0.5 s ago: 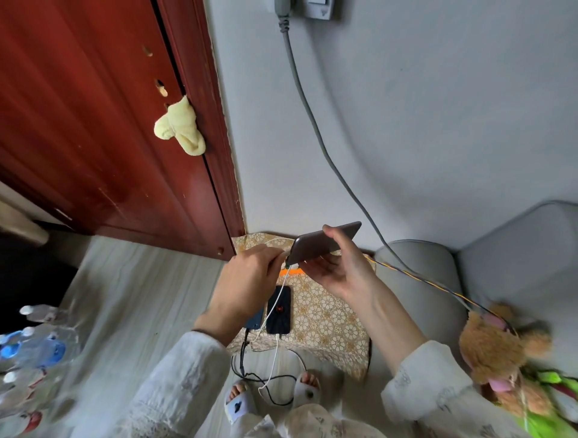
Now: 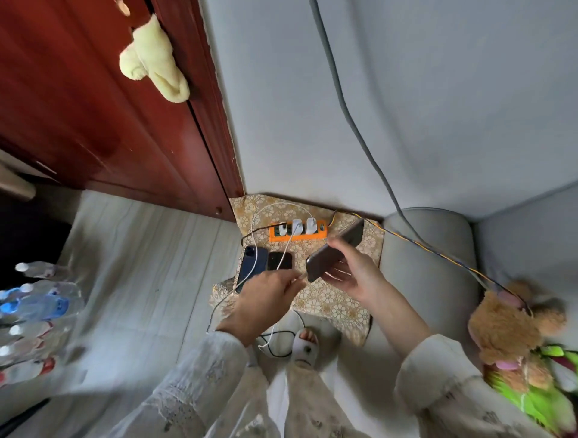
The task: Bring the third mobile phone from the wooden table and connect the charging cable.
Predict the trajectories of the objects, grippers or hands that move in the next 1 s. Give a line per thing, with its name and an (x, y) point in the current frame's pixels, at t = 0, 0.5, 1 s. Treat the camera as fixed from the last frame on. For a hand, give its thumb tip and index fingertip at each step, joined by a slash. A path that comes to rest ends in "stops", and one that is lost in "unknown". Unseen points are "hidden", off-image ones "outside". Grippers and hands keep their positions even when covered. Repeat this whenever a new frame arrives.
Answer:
silver iPhone: (335, 250) (319, 278) (311, 278)
white charging cable: (269, 341) (279, 331) (279, 331)
left hand: (304, 275)/(305, 271) (252, 299)/(256, 277) (242, 298)/(245, 273)
right hand: (323, 242)/(326, 251) (303, 282)/(324, 280) (300, 281)/(325, 269)

